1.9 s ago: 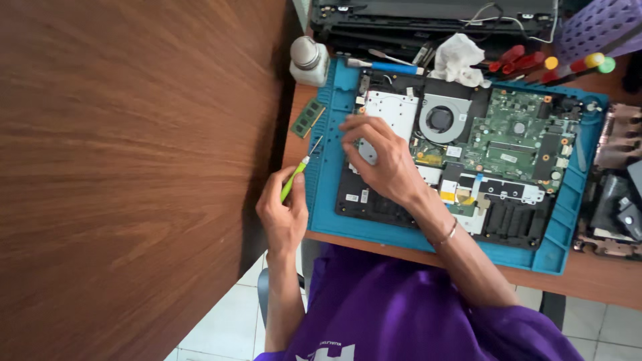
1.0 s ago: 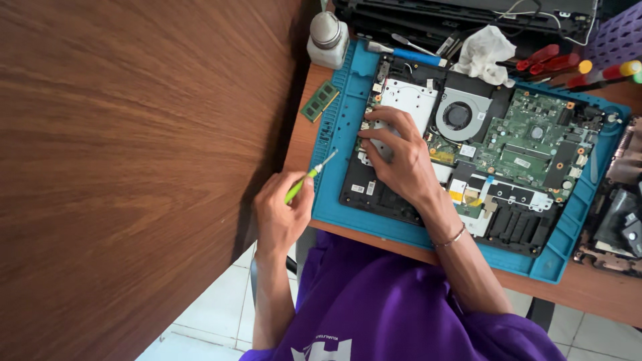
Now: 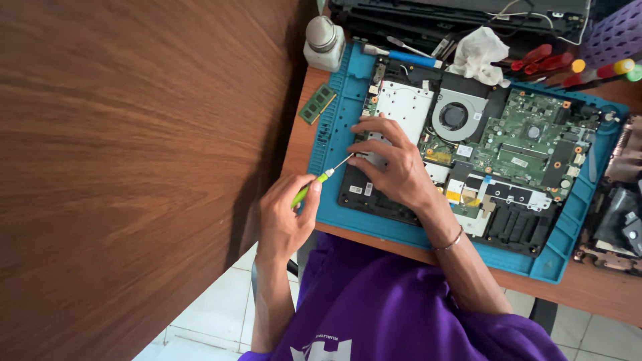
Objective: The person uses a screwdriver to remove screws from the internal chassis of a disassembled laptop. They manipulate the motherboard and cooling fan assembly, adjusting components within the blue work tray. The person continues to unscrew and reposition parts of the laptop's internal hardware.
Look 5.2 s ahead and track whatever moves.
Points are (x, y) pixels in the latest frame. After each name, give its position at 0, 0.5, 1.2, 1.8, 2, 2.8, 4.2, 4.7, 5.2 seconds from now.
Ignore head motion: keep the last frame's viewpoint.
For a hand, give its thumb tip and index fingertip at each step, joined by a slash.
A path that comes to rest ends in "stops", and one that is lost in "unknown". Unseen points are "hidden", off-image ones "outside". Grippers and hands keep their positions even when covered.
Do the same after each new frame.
lime green precision screwdriver: (318, 180) (338, 170) (326, 175) (317, 175) (316, 175) (314, 174) (397, 176) (469, 172) (556, 152)
left hand: (318, 181)/(316, 180) (337, 171)/(333, 170) (324, 178)/(320, 176) (317, 178)/(313, 178) (315, 177)/(312, 178) (313, 177)/(311, 177) (395, 177)/(392, 175) (467, 174)/(461, 169) (554, 157)/(546, 148)
right hand: (352, 164)/(351, 151) (372, 154)/(374, 143) (377, 156)/(376, 143) (358, 163)/(356, 155) (359, 162)/(359, 155) (358, 163)/(356, 156) (433, 170)/(440, 165) (498, 178)/(504, 173) (550, 167)/(561, 162)

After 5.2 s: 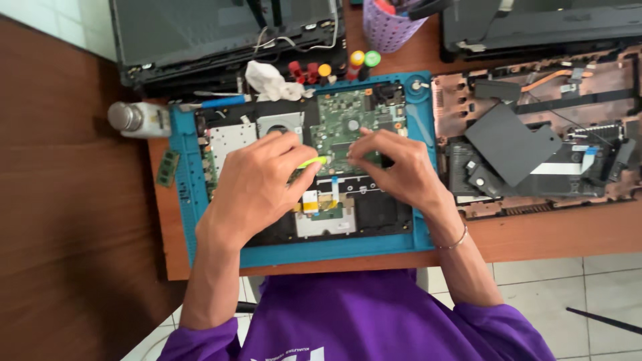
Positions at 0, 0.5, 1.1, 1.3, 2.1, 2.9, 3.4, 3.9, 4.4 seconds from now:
lime green precision screwdriver: (319, 160) (355, 107) (384, 89) hidden hidden hidden hidden hidden hidden
left hand: (317, 166)/(310, 160) (358, 112)/(345, 106) (381, 90)/(370, 91) (378, 93)/(369, 93) (387, 102)/(385, 98) (388, 98)/(387, 94) (375, 101)/(376, 91) (378, 78)/(374, 66) (385, 86)/(387, 71)
right hand: (354, 159)/(354, 154) (383, 126)/(388, 87) (400, 109)/(401, 93) (402, 106)/(402, 90) (403, 113)/(407, 100) (404, 112)/(406, 96) (402, 111)/(404, 92) stops

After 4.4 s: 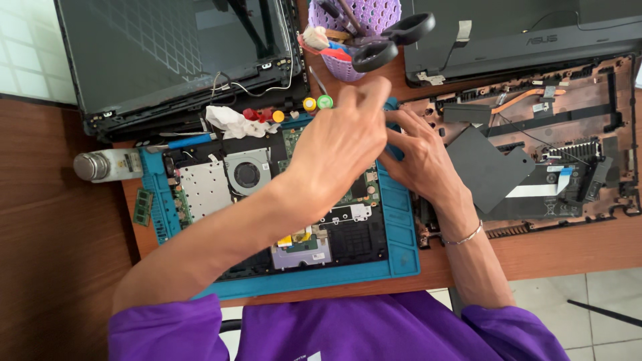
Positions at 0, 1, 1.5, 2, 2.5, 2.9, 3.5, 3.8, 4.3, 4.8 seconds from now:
left hand: (346, 128)/(347, 114) (357, 132)/(358, 117) (354, 132)/(353, 119) (344, 133)/(337, 124) (344, 139)/(348, 123) (352, 139)/(355, 122) (353, 143)/(357, 127) (346, 128)/(340, 117) (344, 136)/(344, 120) (335, 135)/(330, 125)

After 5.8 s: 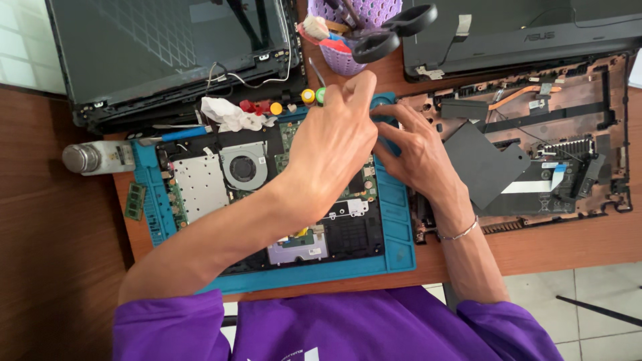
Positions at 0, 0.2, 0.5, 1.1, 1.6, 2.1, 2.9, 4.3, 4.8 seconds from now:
lime green precision screwdriver: hidden hidden hidden hidden hidden hidden hidden (273, 152) (157, 242)
left hand: (341, 130)/(339, 113) (349, 135)/(348, 126) (368, 126)/(373, 108) (355, 129)/(355, 117) (351, 128)/(351, 118) (343, 126)/(339, 115) (352, 133)/(349, 128) (269, 160)/(259, 157) (151, 249)/(155, 246)
right hand: (370, 142)/(369, 126) (372, 146)/(367, 124) (375, 149)/(368, 122) (369, 143)/(363, 119) (370, 143)/(366, 123) (365, 141)/(366, 128) (375, 145)/(371, 123) (351, 154)/(349, 133) (244, 216)/(234, 199)

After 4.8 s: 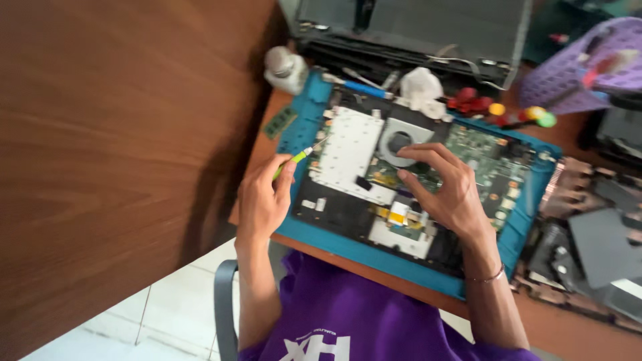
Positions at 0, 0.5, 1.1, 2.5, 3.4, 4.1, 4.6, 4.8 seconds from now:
lime green precision screwdriver: (299, 157) (251, 162) (255, 155) (382, 173) hidden hidden hidden hidden
left hand: (294, 161)/(292, 160) (248, 169)/(246, 164) (251, 159)/(250, 155) (373, 176)/(377, 166) (527, 144)/(546, 137) (546, 140)/(550, 135) (546, 149)/(545, 138) (551, 149)/(551, 141)
right hand: (401, 175)/(401, 155) (319, 160)/(317, 140) (315, 160)/(314, 141) (412, 185)/(411, 176) (529, 172)/(559, 143) (530, 172)/(557, 149) (528, 175)/(555, 154) (530, 176)/(552, 155)

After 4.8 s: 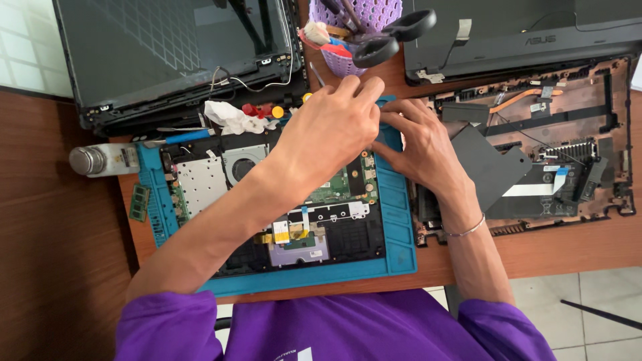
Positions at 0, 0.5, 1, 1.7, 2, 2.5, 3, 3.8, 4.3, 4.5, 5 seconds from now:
left hand: (356, 123)/(351, 115) (363, 125)/(360, 115) (358, 114)/(358, 98) (371, 117)/(365, 104) (350, 120)/(348, 110) (360, 119)/(360, 107) (369, 117)/(367, 102) (367, 117)/(366, 100) (372, 122)/(371, 107) (352, 122)/(351, 108) (349, 122)/(344, 113)

